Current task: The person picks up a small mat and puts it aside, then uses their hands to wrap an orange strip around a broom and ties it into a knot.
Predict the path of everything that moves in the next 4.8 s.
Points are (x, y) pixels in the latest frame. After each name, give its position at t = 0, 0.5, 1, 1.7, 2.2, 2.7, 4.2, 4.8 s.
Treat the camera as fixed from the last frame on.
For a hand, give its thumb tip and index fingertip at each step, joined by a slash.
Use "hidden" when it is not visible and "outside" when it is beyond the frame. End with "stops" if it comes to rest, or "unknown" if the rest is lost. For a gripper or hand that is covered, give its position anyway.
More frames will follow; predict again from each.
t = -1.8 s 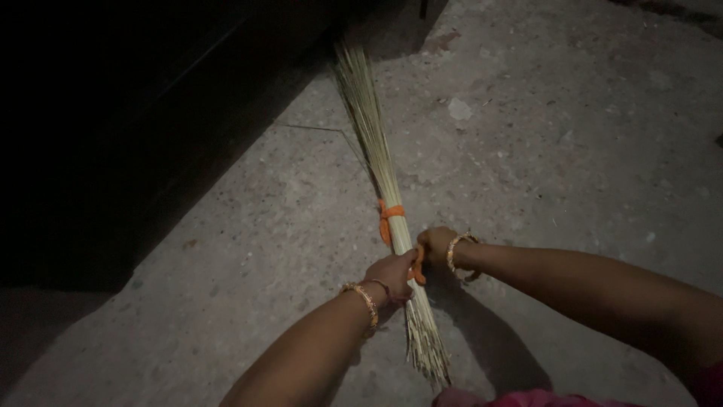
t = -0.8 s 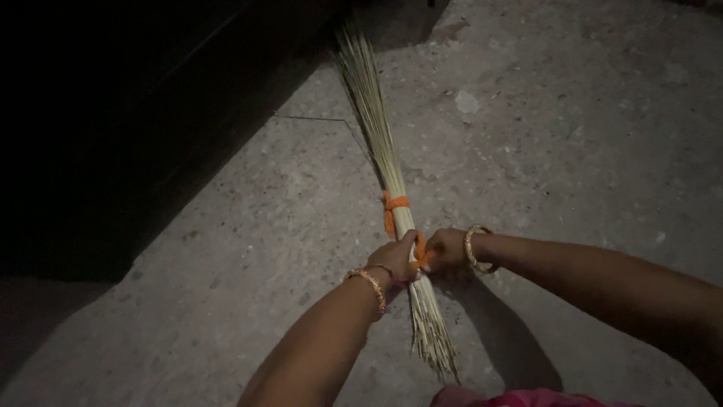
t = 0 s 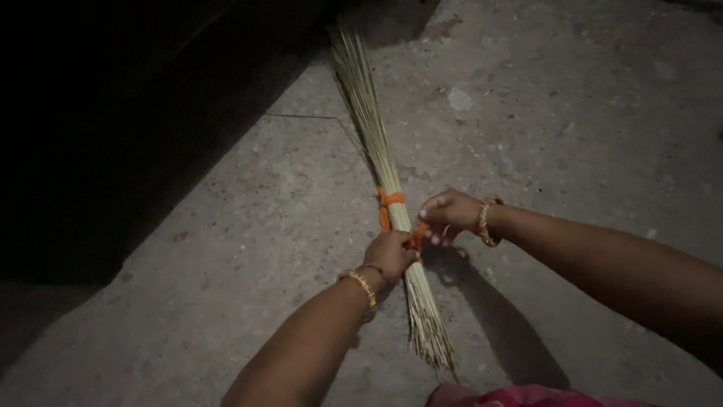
straw broom: (391, 193) (389, 191) (388, 192) (389, 192) (388, 192) (391, 193) (386, 193) (372, 192)
orange cloth strip: (418, 236) (410, 242) (408, 233) (418, 230) (399, 246) (410, 236) (404, 241) (383, 245)
left hand: (416, 256)/(413, 252) (410, 246)/(412, 241) (406, 253)/(397, 253) (413, 260)/(414, 263) (404, 257)/(397, 257) (410, 255)/(411, 251) (403, 255)/(401, 251) (377, 251)/(383, 253)
right hand: (424, 216)/(423, 227) (415, 257)/(420, 252) (408, 249)/(412, 254) (419, 241)/(420, 252) (410, 247)/(409, 252) (421, 257)/(420, 251) (416, 257)/(415, 250) (424, 241)/(428, 241)

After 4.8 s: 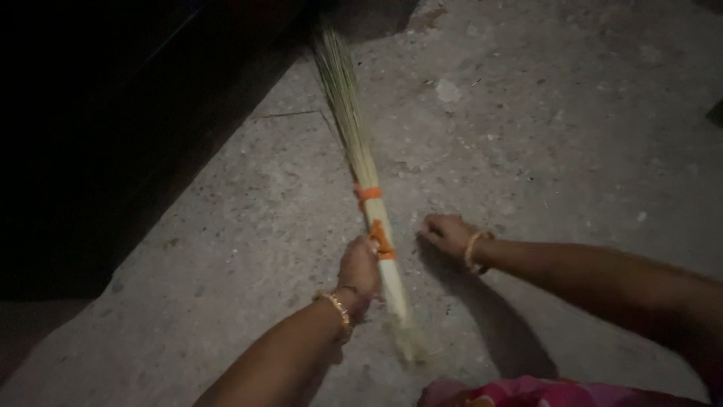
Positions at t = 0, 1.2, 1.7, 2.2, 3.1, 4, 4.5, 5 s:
straw broom: (368, 189) (376, 186) (381, 183) (379, 185) (367, 188) (383, 182) (380, 186) (383, 180)
orange cloth strip: (382, 242) (401, 252) (398, 238) (396, 238) (385, 243) (407, 248) (408, 244) (402, 227)
left hand: (376, 248)/(382, 250) (383, 245)/(391, 239) (392, 245)/(393, 239) (391, 245)/(391, 243) (376, 242)/(375, 240) (397, 229)/(395, 230) (393, 243)/(390, 246) (396, 221)/(405, 233)
right hand: (423, 236)/(428, 236) (411, 247)/(409, 244) (404, 254)/(411, 250) (404, 238)/(401, 234) (411, 243)/(400, 230) (411, 240)/(414, 232) (423, 239)/(433, 238) (408, 235)/(408, 233)

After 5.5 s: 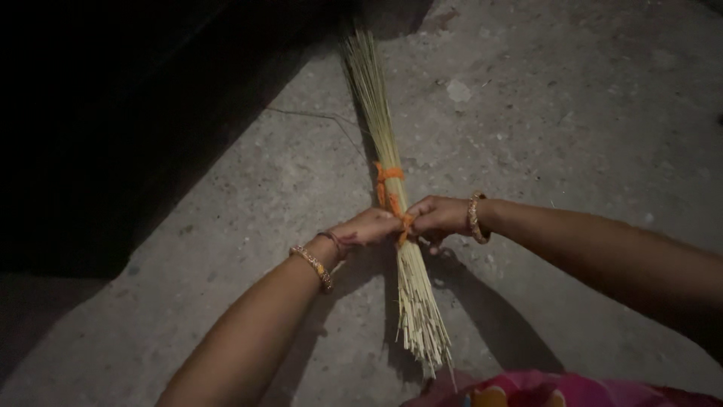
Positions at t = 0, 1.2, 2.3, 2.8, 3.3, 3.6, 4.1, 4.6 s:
straw broom: (391, 175) (426, 160) (496, 124) (481, 33) (451, 91) (429, 88) (466, 50) (462, 51)
orange cloth strip: (403, 222) (412, 226) (300, 255) (381, 94) (427, 109) (399, 212) (410, 201) (394, 214)
left hand: (404, 222)/(401, 235) (381, 184)/(397, 190) (205, 199)/(200, 209) (389, 96)/(385, 86) (483, 109)/(450, 92) (448, 111)/(427, 92) (457, 95)/(426, 62) (424, 120)/(399, 93)
right hand: (412, 233)/(410, 239) (425, 185)/(420, 187) (469, 150)/(483, 140) (436, 64)/(481, 15) (429, 162)/(435, 121) (429, 142)/(438, 104) outside (447, 17)/(469, 0)

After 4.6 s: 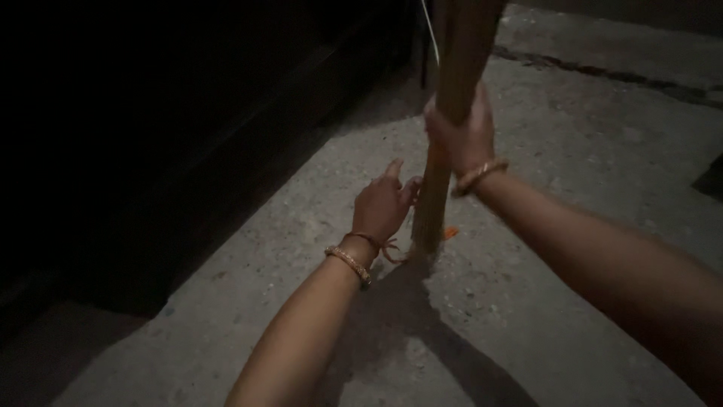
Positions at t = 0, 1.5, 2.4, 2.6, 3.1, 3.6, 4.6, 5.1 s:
straw broom: (445, 131) (468, 129) (444, 156) (457, 156) (429, 137) (443, 176) (456, 166) (453, 145)
orange cloth strip: (396, 258) (386, 261) (419, 240) (408, 252) (433, 224) (431, 243) (445, 229) (445, 233)
left hand: (418, 181)/(399, 161) (365, 175)/(361, 179) (431, 210)/(429, 199) (435, 212)/(435, 206) (414, 199)/(418, 190) (411, 228)/(405, 198) (413, 231)/(402, 209) (440, 210)/(419, 193)
right hand: (432, 109)/(448, 98) (463, 113)/(470, 102) (422, 206)/(420, 198) (406, 230)/(401, 212) (437, 218)/(430, 214) (419, 189)/(426, 207) (455, 153)/(456, 168) (434, 147)/(429, 164)

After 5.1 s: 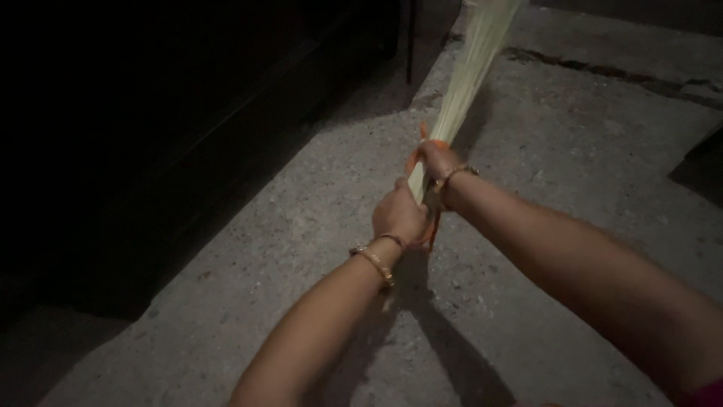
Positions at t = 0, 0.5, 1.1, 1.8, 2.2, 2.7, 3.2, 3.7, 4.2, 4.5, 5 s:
straw broom: (439, 141) (450, 133) (449, 123) (427, 120) (420, 127) (452, 148) (441, 133) (441, 143) (430, 125) (436, 145) (453, 222)
orange cloth strip: (433, 230) (441, 204) (433, 231) (422, 230) (408, 212) (333, 145) (397, 203) (393, 204) (379, 185) (380, 188) (379, 220)
left hand: (428, 206)/(406, 190) (434, 210)/(416, 194) (437, 217)/(430, 215) (413, 211)/(415, 206) (387, 211)/(377, 204) (386, 236)/(380, 224) (403, 222)/(404, 215) (397, 220)/(394, 218) (385, 199)/(372, 204) (371, 197)/(362, 194) (366, 224)/(363, 224)
right hand: (421, 143)/(416, 161) (436, 127)/(440, 145) (438, 109)/(436, 119) (411, 196)/(410, 165) (411, 217)/(413, 222) (365, 131)/(358, 159) (402, 216)/(395, 185) (399, 214)/(391, 214) (377, 192)/(390, 206) (379, 196)/(387, 209) (386, 192)/(389, 198)

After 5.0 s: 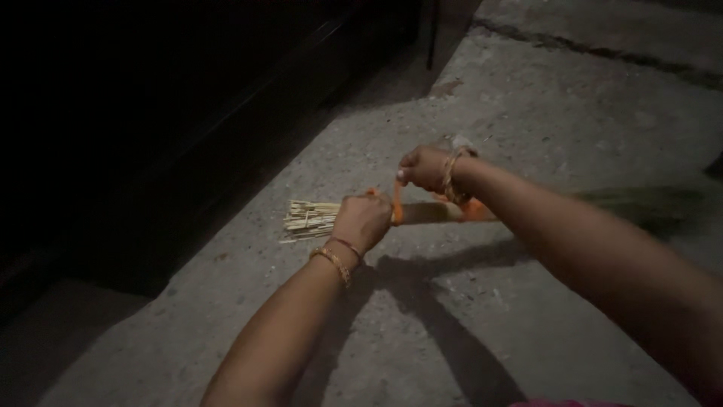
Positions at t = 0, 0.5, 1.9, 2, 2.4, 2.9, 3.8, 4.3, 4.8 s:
straw broom: (472, 210) (493, 226) (472, 159) (471, 159) (460, 150) (465, 139) (430, 157) (453, 177) (476, 216)
orange cloth strip: (396, 206) (422, 223) (405, 209) (405, 210) (396, 202) (405, 198) (400, 207) (401, 234) (411, 232)
left hand: (382, 209)/(380, 208) (418, 224)/(414, 213) (414, 229)/(418, 210) (415, 230)/(418, 213) (406, 219)/(407, 209) (424, 212)/(418, 206) (391, 203)/(385, 205) (401, 213)/(392, 218) (412, 222)/(410, 225)
right hand: (405, 177)/(407, 184) (423, 206)/(420, 209) (414, 221)/(406, 216) (416, 219)/(408, 217) (408, 204)/(414, 222) (406, 184)/(415, 207) (403, 200)/(417, 219) (402, 233)/(400, 238) (413, 227)/(410, 247)

